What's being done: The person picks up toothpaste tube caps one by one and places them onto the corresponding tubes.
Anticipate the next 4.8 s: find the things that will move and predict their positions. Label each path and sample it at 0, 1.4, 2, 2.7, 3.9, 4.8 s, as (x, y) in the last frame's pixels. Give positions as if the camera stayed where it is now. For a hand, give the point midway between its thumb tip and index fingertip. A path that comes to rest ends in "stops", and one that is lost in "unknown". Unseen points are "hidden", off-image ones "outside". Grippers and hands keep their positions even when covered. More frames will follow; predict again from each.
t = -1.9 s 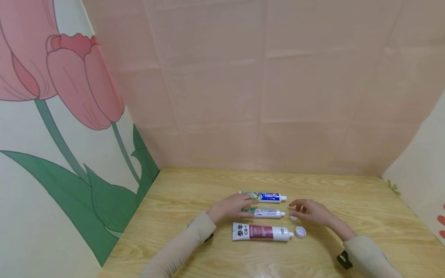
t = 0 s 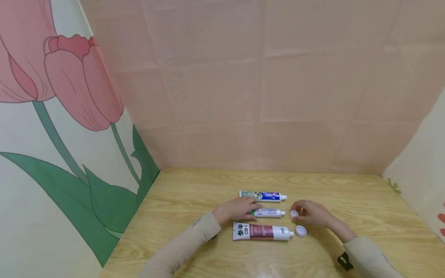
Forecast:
white and green toothpaste tube: (264, 212) (264, 211) (263, 204) (263, 197) (262, 199) (265, 196)
small white toothpaste cap: (294, 214) (294, 209) (293, 203) (293, 200) (288, 199) (287, 196)
left hand: (269, 214) (267, 211) (264, 205) (263, 199) stops
right hand: (301, 216) (301, 211) (299, 205) (299, 201) (294, 201) (290, 198)

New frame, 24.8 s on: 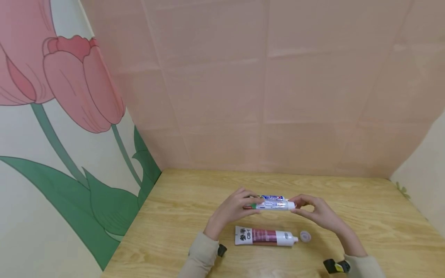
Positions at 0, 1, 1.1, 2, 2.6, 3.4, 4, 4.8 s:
white and green toothpaste tube: (269, 205) (269, 207) (269, 208) (269, 210) (268, 213) (268, 215) stops
small white toothpaste cap: (291, 205) (292, 207) (292, 208) (291, 210) (291, 213) (291, 216) stops
left hand: (270, 209) (268, 210) (268, 210) (267, 212) (266, 214) (266, 216) stops
right hand: (300, 208) (301, 209) (301, 210) (301, 213) (300, 216) stops

